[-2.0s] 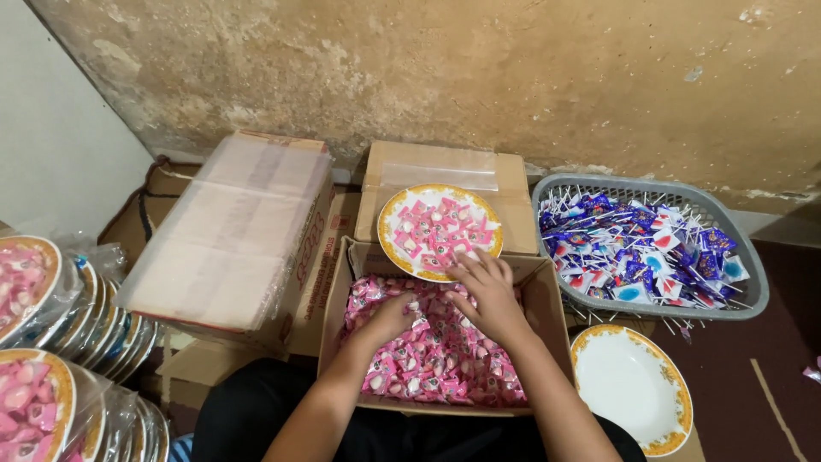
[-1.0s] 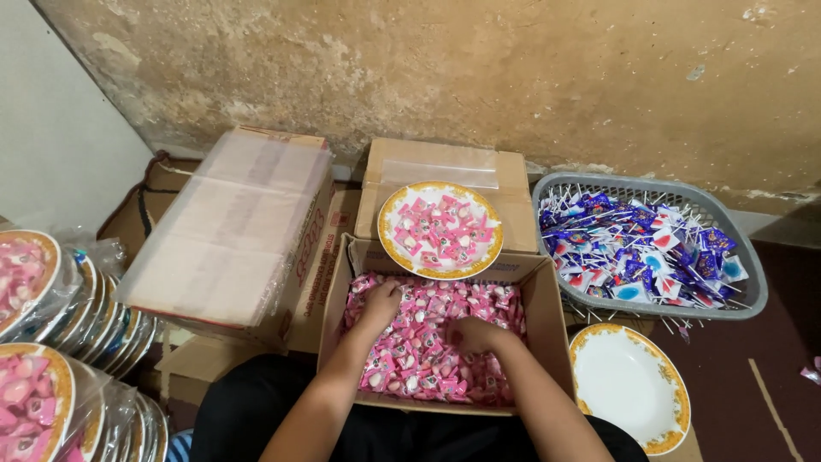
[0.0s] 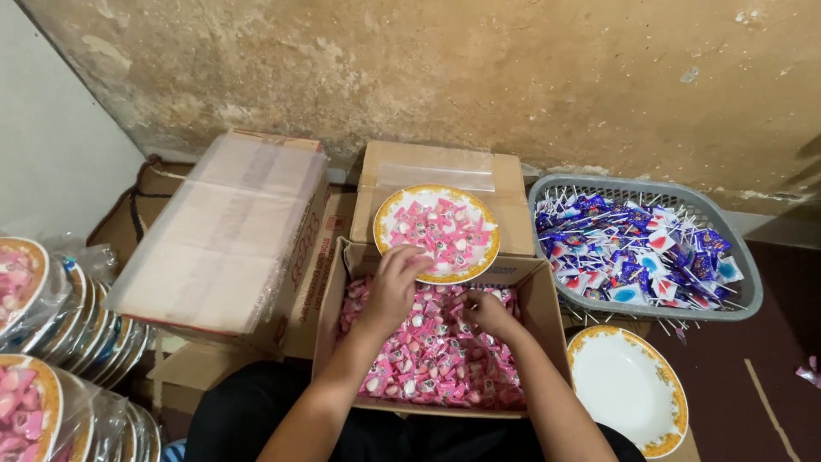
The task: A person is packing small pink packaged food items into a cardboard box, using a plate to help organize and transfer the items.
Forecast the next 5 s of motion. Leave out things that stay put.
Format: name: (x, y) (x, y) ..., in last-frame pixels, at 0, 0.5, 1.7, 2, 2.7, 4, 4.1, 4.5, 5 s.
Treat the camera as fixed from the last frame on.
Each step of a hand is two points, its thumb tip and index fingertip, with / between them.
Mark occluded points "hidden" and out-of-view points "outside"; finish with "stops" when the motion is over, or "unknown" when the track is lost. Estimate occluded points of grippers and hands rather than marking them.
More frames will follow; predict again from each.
pink wrapped candy: (462, 308) (460, 308) (454, 321) (442, 321) (462, 257) (455, 249) (455, 249) hidden hidden
pink wrapped candy: hidden hidden hidden hidden (408, 301) (418, 296) (424, 296) hidden hidden
left hand: (413, 270)/(435, 265) (461, 282)/(448, 259) (405, 349)/(417, 347) (401, 330)/(414, 319) (404, 317)/(409, 305) (413, 310)/(426, 298) (422, 313)/(431, 302) (444, 277)/(457, 269) (473, 290)/(446, 265)
right hand: (461, 314)/(457, 303) (462, 311)/(460, 299) (465, 327)/(449, 333) (445, 333)/(436, 323) (476, 262)/(484, 238) (460, 314)/(457, 298) stops

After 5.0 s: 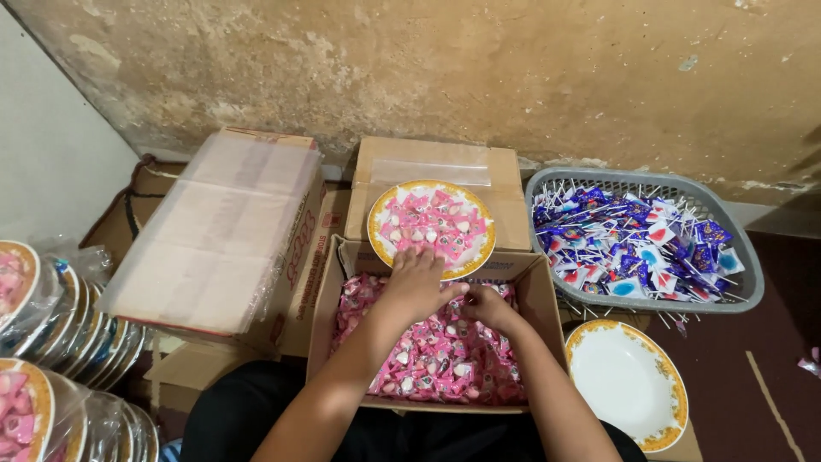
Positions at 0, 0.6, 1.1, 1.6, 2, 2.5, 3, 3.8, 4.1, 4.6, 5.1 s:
pink wrapped candy: (460, 302) (461, 300) (450, 306) (463, 248) (461, 245) (461, 245) (461, 245) hidden hidden hidden hidden
left hand: (469, 288)/(443, 262) (444, 335)/(449, 335) (398, 359)/(404, 349) (406, 361)/(413, 350) (414, 336)/(422, 326) (416, 322)/(422, 310) (424, 311)/(431, 299) (432, 255)/(433, 227) (435, 266)/(429, 239) (454, 269)/(433, 245) (485, 275)/(460, 252)
right hand: (459, 311)/(456, 300) (461, 315)/(457, 301) (451, 322)/(446, 305) (466, 258)/(480, 235) (485, 273)/(480, 268) (458, 384)/(440, 334) (451, 337)/(440, 316) (451, 322)/(447, 311) (451, 322)/(447, 310) (456, 305)/(453, 305) (454, 313)/(450, 305)

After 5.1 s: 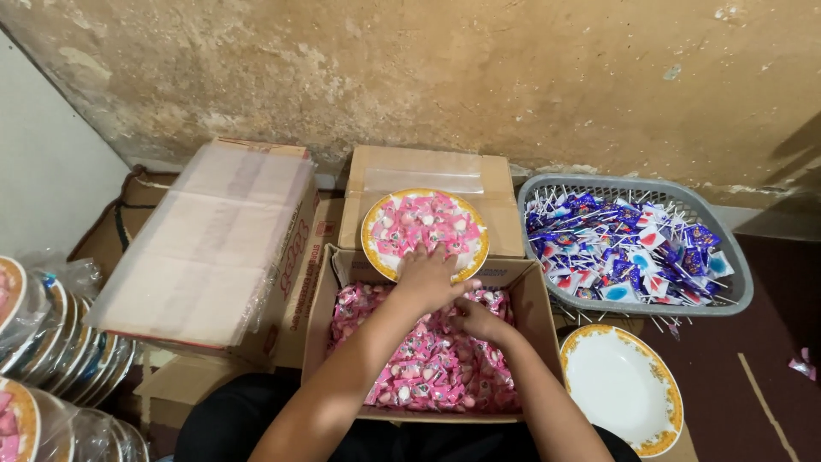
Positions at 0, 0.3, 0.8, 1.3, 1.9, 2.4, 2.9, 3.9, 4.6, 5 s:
pink wrapped candy: (445, 318) (445, 321) (445, 326) (471, 268) (460, 251) (460, 251) (460, 251) hidden hidden hidden
pink wrapped candy: hidden hidden hidden (416, 324) (413, 320) (418, 307) (422, 302) hidden hidden hidden
pink wrapped candy: hidden hidden hidden hidden hidden hidden (462, 302) (463, 302) (453, 311) (439, 316)
left hand: (479, 282)/(455, 259) (467, 345)/(459, 346) (407, 365)/(416, 345) (415, 339)/(416, 326) (411, 327)/(414, 322) (413, 321)/(420, 310) (422, 315)/(423, 305) (444, 332)/(447, 319) (401, 346)/(414, 334) (401, 315)/(410, 303)
right hand: (449, 320)/(445, 313) (451, 336)/(440, 322) (452, 340)/(442, 328) (465, 275)/(472, 253) (473, 298)/(472, 290) (454, 368)/(442, 347) (446, 302)/(453, 299) (455, 311)/(452, 300) (456, 321)/(445, 312) (436, 328)/(430, 314)

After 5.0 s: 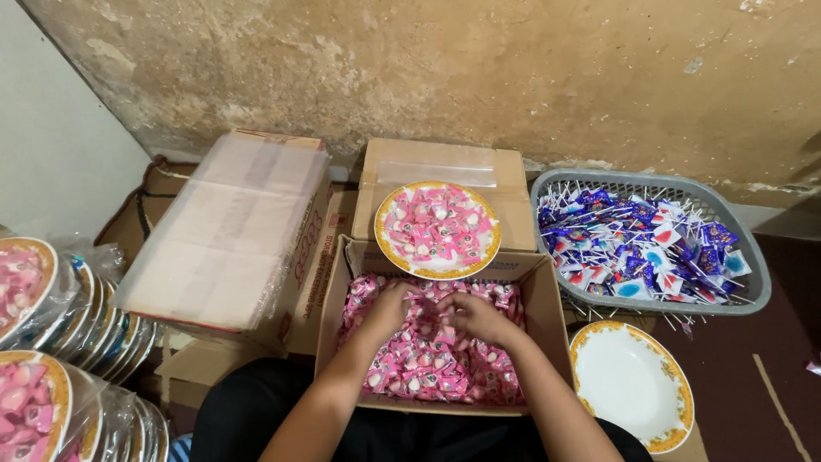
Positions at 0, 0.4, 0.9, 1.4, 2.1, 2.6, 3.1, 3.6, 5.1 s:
pink wrapped candy: (448, 309) (467, 259) (452, 248) hidden hidden hidden hidden hidden hidden
left hand: (409, 308)/(419, 296) (419, 314)/(417, 302) (413, 296)/(408, 292) (419, 321)/(424, 311) (422, 321)/(427, 315) (442, 267)/(442, 265) (448, 315)/(458, 310) (410, 351)/(419, 338) (418, 334)/(422, 328)
right hand: (444, 320)/(438, 307) (465, 266)/(464, 249) (463, 262)/(451, 242) (515, 274)/(509, 274) (464, 316)/(454, 296) (462, 313)/(458, 303) (463, 323)/(455, 307) (461, 329)/(453, 318) (500, 273)/(499, 275)

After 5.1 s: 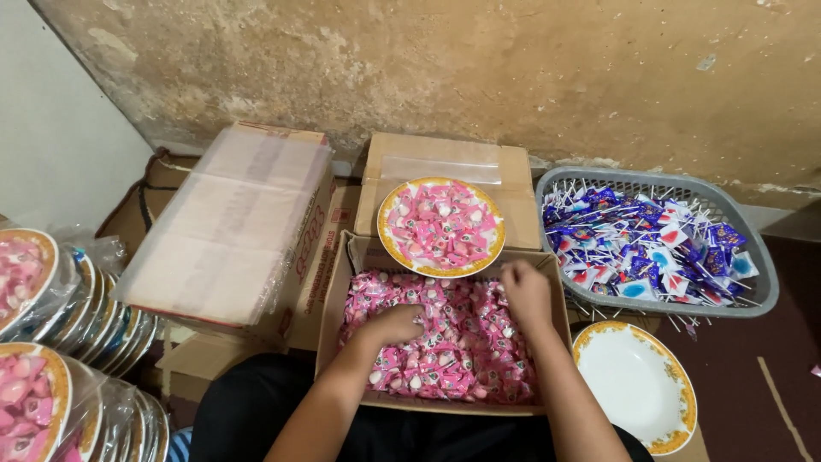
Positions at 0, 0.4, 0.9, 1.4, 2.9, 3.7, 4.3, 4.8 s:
pink wrapped candy: hidden hidden (373, 265) (401, 251) hidden hidden hidden hidden
pink wrapped candy: hidden hidden (469, 306) (466, 306) (437, 311) hidden hidden hidden
left hand: (420, 330)/(424, 324) (418, 324)/(413, 307) (387, 271)/(375, 254) (402, 261)/(398, 253) (413, 307)/(407, 295) (406, 338)/(407, 325) (405, 345)/(408, 335) (418, 316)/(419, 307)
right hand: (503, 270)/(502, 272) (464, 374)/(449, 340) (462, 312)/(465, 300) (468, 319)/(464, 302) (444, 320)/(429, 301) (506, 254)/(500, 252) (461, 369)/(444, 326) (471, 330)/(461, 323)

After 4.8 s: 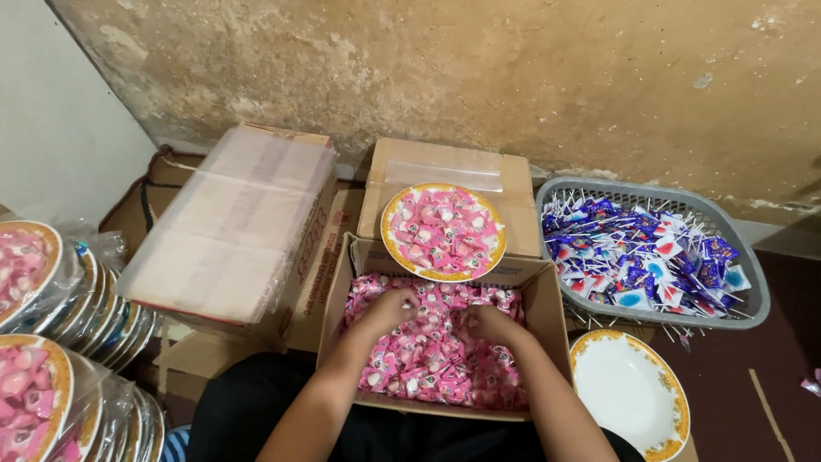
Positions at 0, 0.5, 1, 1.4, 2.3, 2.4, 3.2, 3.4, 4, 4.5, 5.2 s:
pink wrapped candy: hidden hidden hidden hidden (461, 310) (484, 267) (458, 253) hidden hidden hidden hidden
pink wrapped candy: hidden hidden hidden hidden hidden hidden hidden hidden (390, 284) (363, 259) (420, 253)
left hand: (418, 321)/(419, 312) (445, 289)/(458, 282) (450, 289)/(444, 262) (451, 347)/(454, 341) (412, 338)/(414, 334) (407, 329)/(416, 321) (420, 315)/(427, 311) (421, 313)/(426, 310) (400, 293)/(389, 273) (366, 272)/(353, 251) (436, 278)/(439, 269)
right hand: (470, 336)/(460, 328) (472, 336)/(462, 326) (475, 339)/(461, 330) (473, 339)/(458, 324) (471, 314)/(453, 300) (485, 273)/(480, 254) (448, 285)/(447, 262) (441, 288)/(444, 263) (457, 371)/(453, 351) (459, 346)/(453, 334) (455, 345)/(453, 335)

